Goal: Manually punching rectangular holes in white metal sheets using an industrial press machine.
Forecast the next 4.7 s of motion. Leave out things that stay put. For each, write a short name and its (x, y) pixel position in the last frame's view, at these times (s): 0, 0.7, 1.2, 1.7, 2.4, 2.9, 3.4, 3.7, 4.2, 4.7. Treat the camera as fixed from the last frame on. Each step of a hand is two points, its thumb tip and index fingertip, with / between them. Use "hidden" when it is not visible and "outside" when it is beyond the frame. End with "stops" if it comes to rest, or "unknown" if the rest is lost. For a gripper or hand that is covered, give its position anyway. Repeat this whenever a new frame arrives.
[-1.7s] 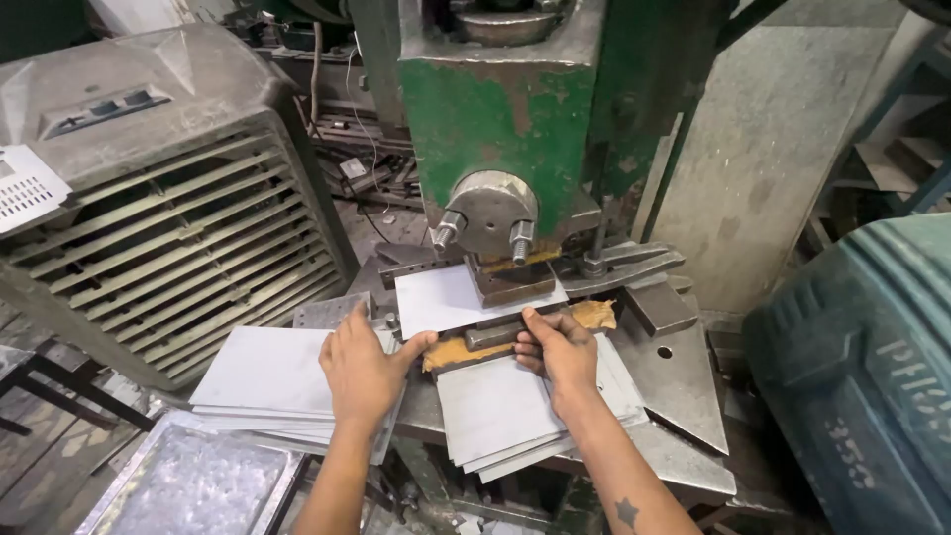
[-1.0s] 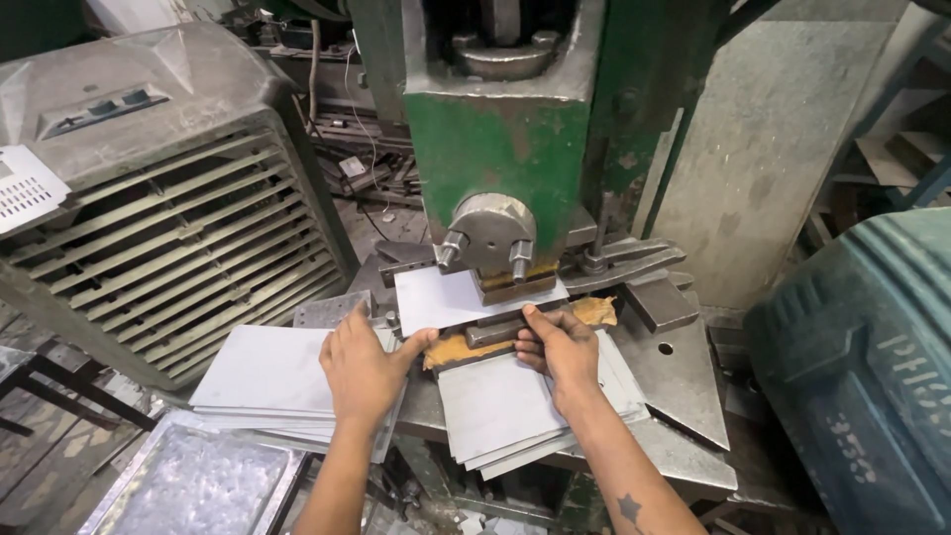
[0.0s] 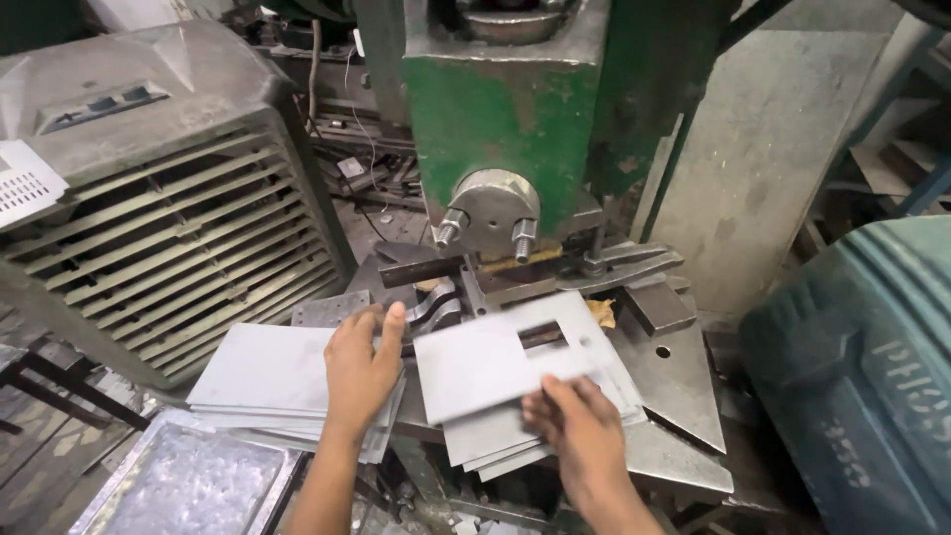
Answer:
white metal sheet: (508, 355) (508, 406) stops
white metal sheet: (285, 370) (316, 371) (476, 354) (461, 300) (465, 302) (468, 300) (465, 299) (467, 301) (471, 301) (486, 340)
left hand: (399, 311)/(389, 328) (374, 354)/(317, 329) (420, 369)/(354, 338) (424, 369)/(351, 297) (417, 341)/(354, 299) (419, 341)/(358, 301) (419, 339)/(359, 301) (419, 339)/(359, 300) (419, 341)/(357, 299) (387, 321)/(373, 302)
right hand: (546, 380)/(543, 387) (473, 451)/(464, 448) (527, 376)/(525, 383) (507, 320)/(504, 327) (515, 318)/(513, 327) (518, 317)/(515, 329) (518, 317)/(515, 329) (518, 317)/(517, 330) (523, 316)/(517, 329) (531, 327)/(533, 334)

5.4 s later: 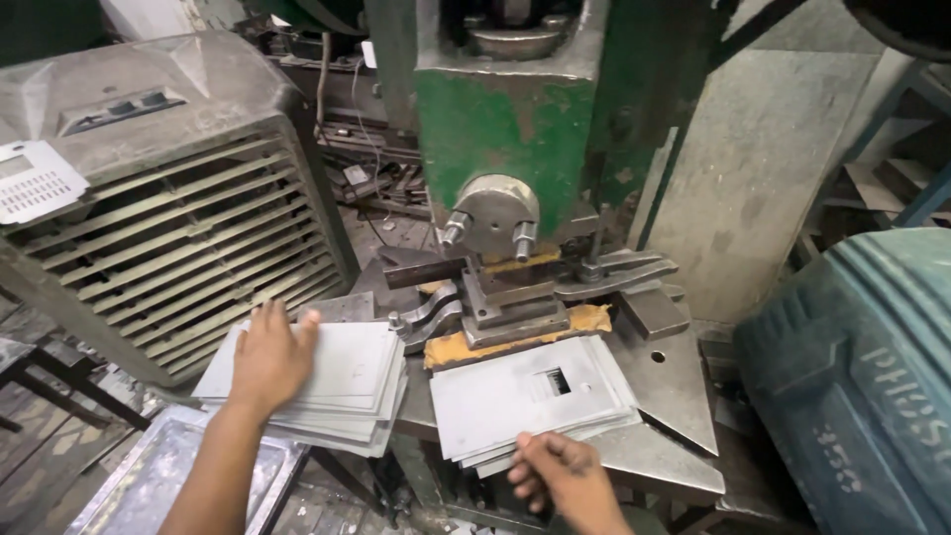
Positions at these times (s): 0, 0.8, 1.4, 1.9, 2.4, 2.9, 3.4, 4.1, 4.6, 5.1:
white metal sheet: (305, 361) (487, 363) (472, 299) (481, 299) (481, 297) (481, 299) (481, 295) (518, 357) (518, 408) (518, 408)
white metal sheet: hidden (295, 363) (295, 363) (295, 363) (295, 363) (295, 363) (295, 363) (295, 363) (313, 362) (466, 380)
left hand: (315, 314)/(278, 298) (392, 350)/(378, 338) (406, 348)/(375, 323) (426, 347)/(378, 313) (424, 338)/(377, 317) (425, 338)/(377, 319) (419, 334)/(379, 322) (396, 317)/(377, 316) (321, 304)/(305, 301) (439, 342)/(421, 327)
right hand: (526, 442)/(521, 462) (543, 394)/(537, 397) (518, 316)/(518, 329) (529, 314)/(528, 330) (529, 313)/(528, 330) (530, 315)/(528, 330) (531, 311)/(532, 330) (560, 393)/(557, 401) (547, 428)/(545, 453) (511, 408)/(506, 418)

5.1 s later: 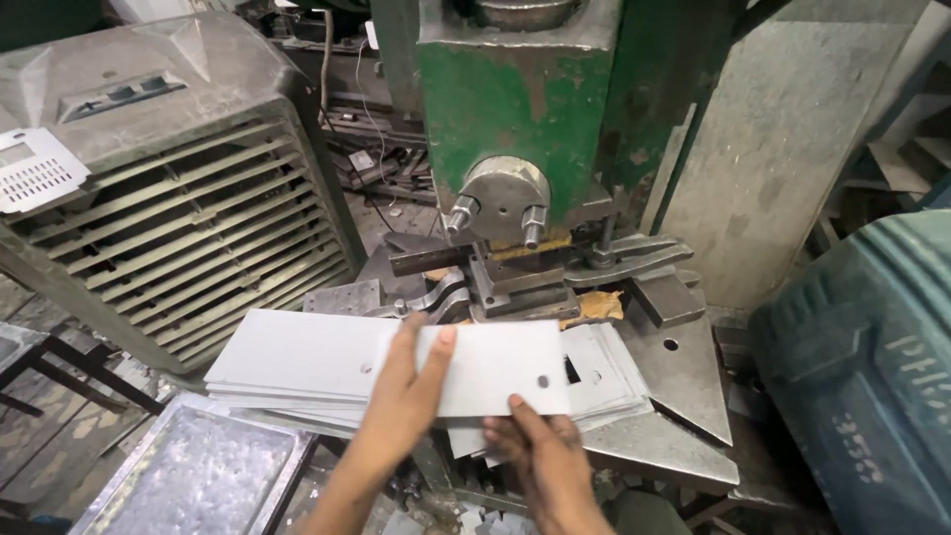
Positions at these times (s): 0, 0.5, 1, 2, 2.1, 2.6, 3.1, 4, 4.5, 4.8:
white metal sheet: (473, 370) (477, 293) (482, 291) (492, 290) (493, 287) (495, 287) (496, 284) (543, 389) (523, 405) (523, 405)
white metal sheet: (300, 355) (300, 355) (300, 355) (300, 355) (300, 355) (300, 355) (300, 355) (300, 355) (462, 390) (507, 348)
left hand: (445, 332)/(426, 316) (409, 326)/(378, 308) (457, 356)/(409, 311) (443, 328)/(405, 315) (444, 327)/(402, 314) (443, 329)/(402, 315) (437, 322)/(412, 307) (377, 291)/(388, 295) (446, 327)/(439, 316) (407, 316)/(392, 303)
right hand: (518, 398)/(514, 408) (528, 315)/(524, 317) (539, 304)/(540, 321) (544, 303)/(546, 323) (546, 304)/(544, 322) (544, 305)/(543, 323) (552, 301)/(545, 323) (580, 404)/(575, 424) (492, 415)/(486, 411) (523, 356)/(518, 360)

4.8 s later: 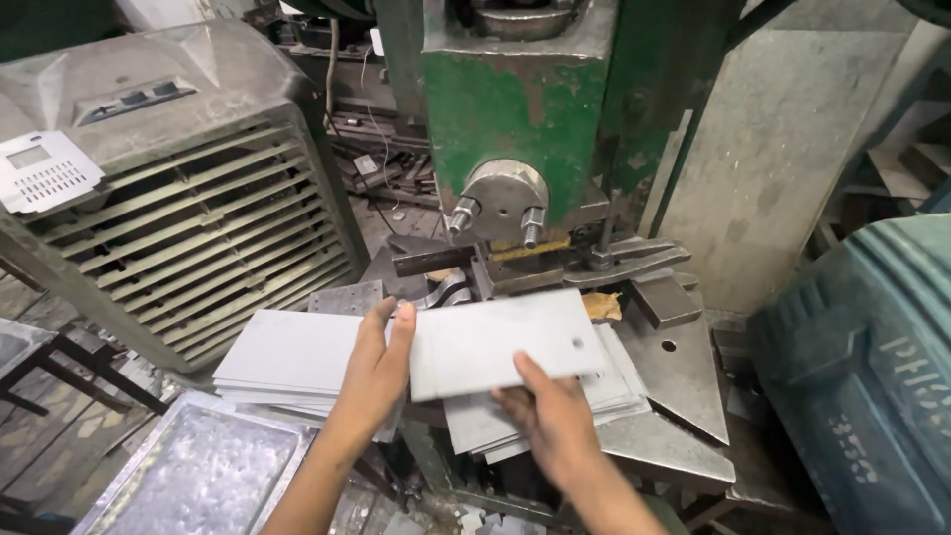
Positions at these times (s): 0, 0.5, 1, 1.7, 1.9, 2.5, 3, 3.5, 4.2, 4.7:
white metal sheet: (504, 343) (480, 289) (479, 283) (482, 287) (482, 287) (483, 287) (484, 284) (485, 291) (527, 385) (506, 387)
white metal sheet: (300, 354) (300, 354) (300, 354) (300, 354) (300, 354) (300, 354) (300, 354) (300, 354) (316, 354) (433, 432)
left hand: (405, 311)/(391, 299) (403, 327)/(377, 307) (414, 326)/(382, 303) (429, 328)/(381, 301) (432, 330)/(384, 306) (430, 326)/(384, 306) (417, 314)/(385, 304) (412, 320)/(421, 323) (320, 291)/(313, 284) (389, 319)/(410, 326)
right hand: (519, 351)/(515, 356) (513, 310)/(503, 317) (512, 303)/(504, 312) (518, 307)/(514, 321) (517, 307)/(512, 322) (517, 308)/(515, 322) (523, 303)/(521, 323) (524, 307)/(521, 313) (533, 428)/(531, 449) (480, 399)/(473, 393)

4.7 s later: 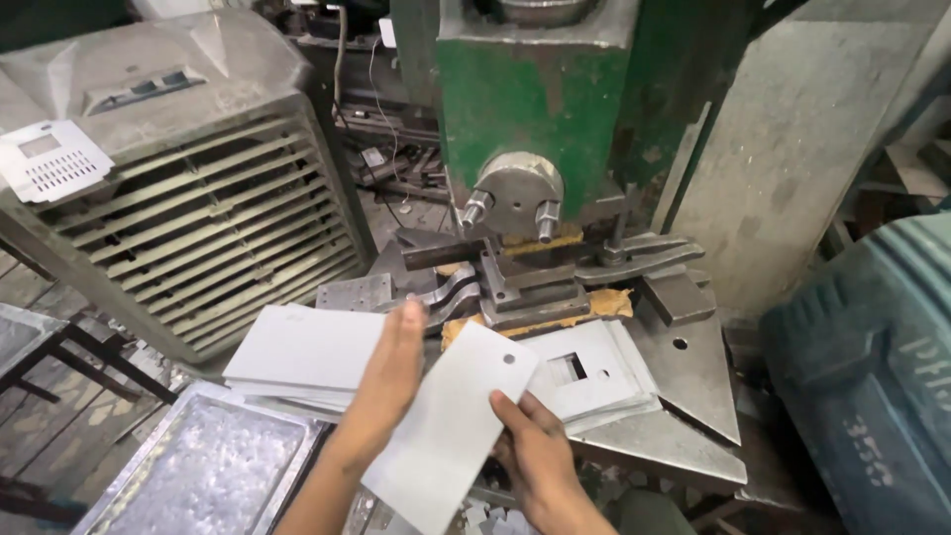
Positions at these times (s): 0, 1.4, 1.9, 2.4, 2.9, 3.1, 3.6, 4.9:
white metal sheet: (314, 352) (363, 352) (423, 380) (507, 321) (492, 281) (495, 281) stops
white metal sheet: hidden hidden (392, 332) (330, 351) stops
left hand: (407, 312)/(428, 319) (325, 343)/(290, 315) (413, 367)/(375, 332) (331, 352)/(293, 317) (424, 332)/(375, 288) (443, 318)/(383, 281) (451, 320)/(417, 302) (455, 313)/(412, 293)
right hand: (496, 394)/(488, 388) (410, 525)/(399, 523) (467, 409)/(466, 413) (534, 322)/(527, 324) (532, 298)/(531, 309) (535, 299)/(538, 311) (544, 299)/(550, 311) (549, 295)/(554, 308)

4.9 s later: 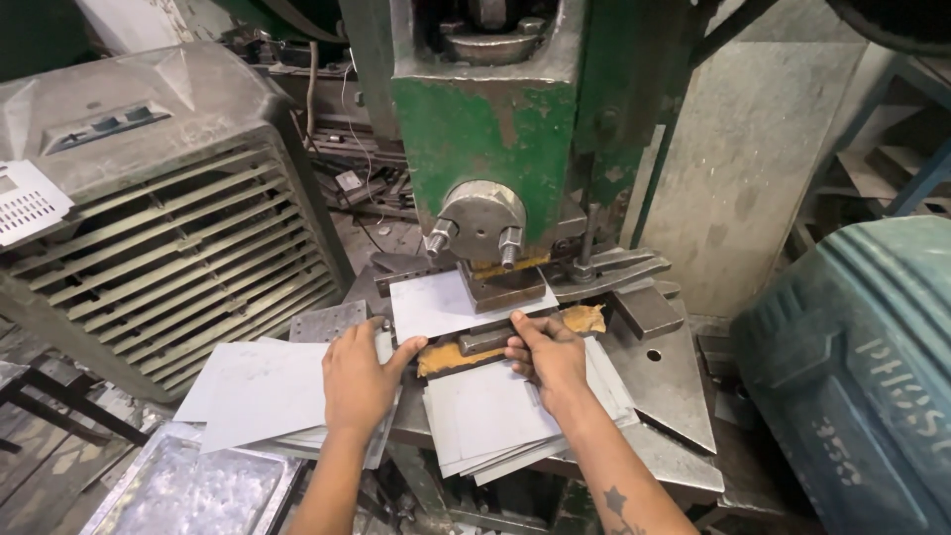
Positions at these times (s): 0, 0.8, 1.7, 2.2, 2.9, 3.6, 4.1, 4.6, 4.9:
white metal sheet: (468, 300) (469, 301) (519, 397) (520, 403) hidden hidden hidden hidden hidden
stack of white metal sheets with rectangular holes: (520, 422) (520, 422) (520, 422) (520, 422) (538, 406) (530, 434) (528, 462) (537, 466) (555, 432)
left hand: (423, 341)/(378, 322) (425, 341)/(371, 320) (392, 317)/(371, 311) (427, 438)/(420, 444) (485, 415)/(464, 447) (459, 426)/(481, 477) (474, 481)/(477, 473) (456, 489)/(472, 481) (472, 434)/(471, 439)
right hand: (517, 316)/(523, 328) (518, 317)/(528, 330) (571, 419)/(561, 428) (611, 389)/(635, 369) (594, 381)/(605, 372) (581, 397)/(591, 375) (575, 424)/(577, 385) (572, 430)/(575, 380) (599, 396)/(618, 354)

